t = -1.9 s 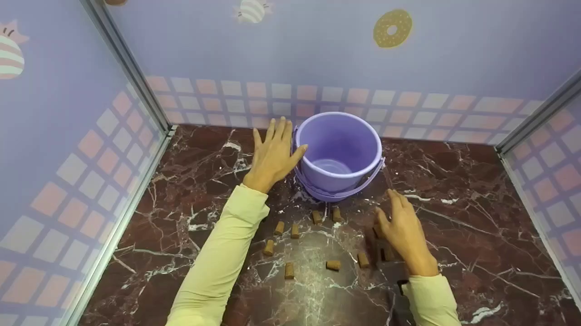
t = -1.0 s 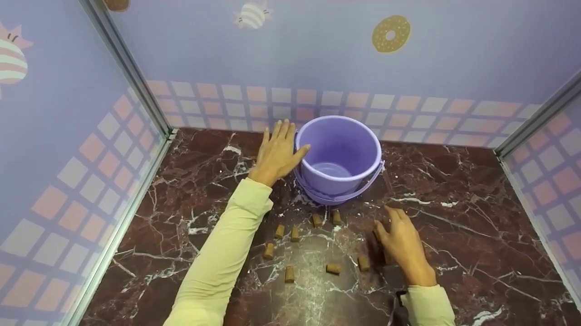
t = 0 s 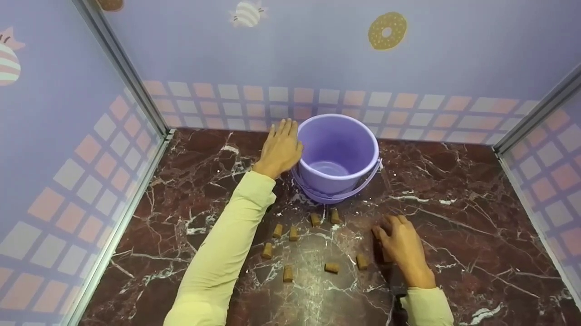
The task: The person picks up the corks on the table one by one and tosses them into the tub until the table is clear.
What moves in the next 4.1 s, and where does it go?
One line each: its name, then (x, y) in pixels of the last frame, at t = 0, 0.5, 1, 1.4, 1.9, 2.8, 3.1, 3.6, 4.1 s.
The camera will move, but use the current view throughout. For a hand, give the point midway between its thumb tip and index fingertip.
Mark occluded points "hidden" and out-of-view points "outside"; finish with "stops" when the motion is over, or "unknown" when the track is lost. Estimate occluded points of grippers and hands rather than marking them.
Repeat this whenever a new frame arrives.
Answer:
brown cork: (375, 234) (375, 234) (376, 231) (375, 231) (374, 229) (383, 210) (386, 203) (385, 194) (385, 184)
right hand: (378, 220) (378, 227) (374, 229) (374, 229) (372, 227) (383, 208) (386, 201) (385, 191) (385, 182)

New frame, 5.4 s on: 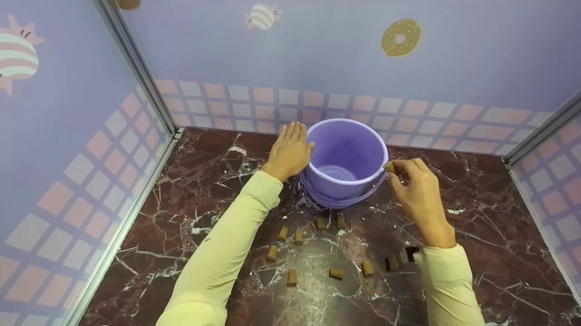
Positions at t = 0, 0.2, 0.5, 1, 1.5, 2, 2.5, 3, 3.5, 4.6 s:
brown cork: (389, 168) (384, 163) (379, 161) (371, 157) (362, 154) (359, 157) (360, 157) (344, 174) (344, 174) hidden
right hand: (388, 166) (384, 163) (378, 160) (370, 157) (361, 154) (357, 157) (357, 157) (358, 156) (359, 156) (376, 160)

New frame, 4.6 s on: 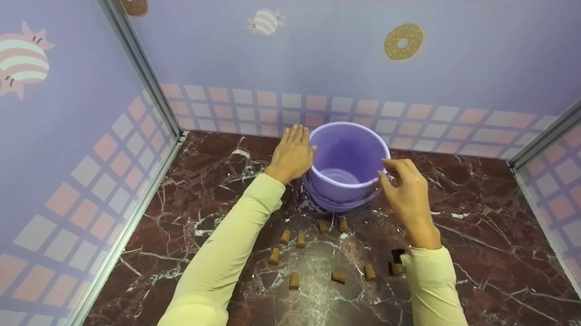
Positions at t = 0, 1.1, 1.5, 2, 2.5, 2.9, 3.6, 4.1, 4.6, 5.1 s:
right hand: (378, 164) (396, 186) (400, 195) (407, 206) (411, 214) (411, 221) (408, 230) (404, 235) (400, 241) (396, 249)

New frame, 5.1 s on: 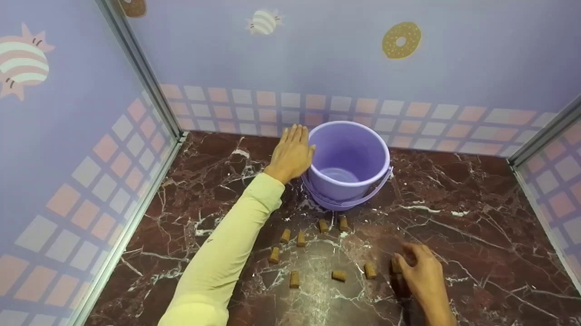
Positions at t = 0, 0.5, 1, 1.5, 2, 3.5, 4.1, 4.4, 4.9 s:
brown cork: (395, 265) (395, 265) (394, 264) (394, 263) (393, 262) (392, 251) (393, 238) (394, 230) (394, 220)
right hand: (396, 247) (393, 253) (391, 257) (390, 257) (388, 257) (388, 244) (388, 233) (389, 225) (391, 216)

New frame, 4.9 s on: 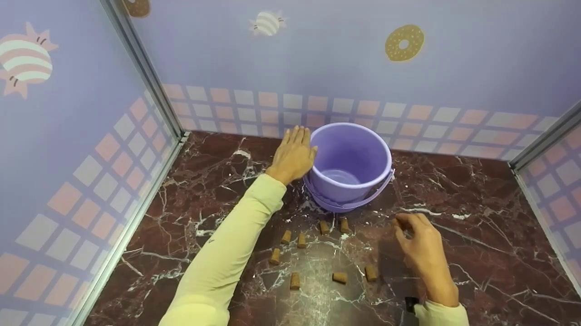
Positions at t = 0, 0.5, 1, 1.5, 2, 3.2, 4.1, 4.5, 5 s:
brown cork: (396, 223) (396, 214) (398, 205) (397, 196) (396, 188) (388, 170) (372, 166) (369, 165) (367, 163)
right hand: (392, 218) (394, 209) (396, 199) (396, 192) (395, 185) (385, 167) (370, 162) (367, 161) (365, 160)

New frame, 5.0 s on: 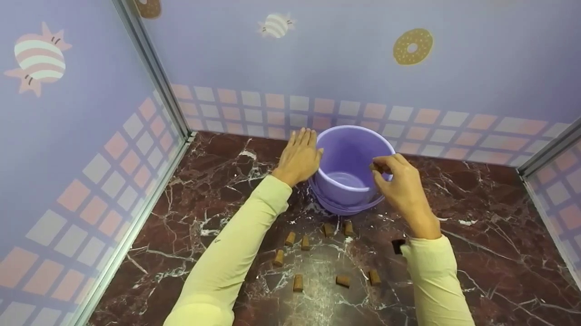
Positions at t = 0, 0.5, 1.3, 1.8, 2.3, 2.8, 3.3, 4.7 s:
right hand: (372, 163) (370, 163) (370, 163) (375, 167) (376, 173) (378, 182) (382, 191) (387, 216)

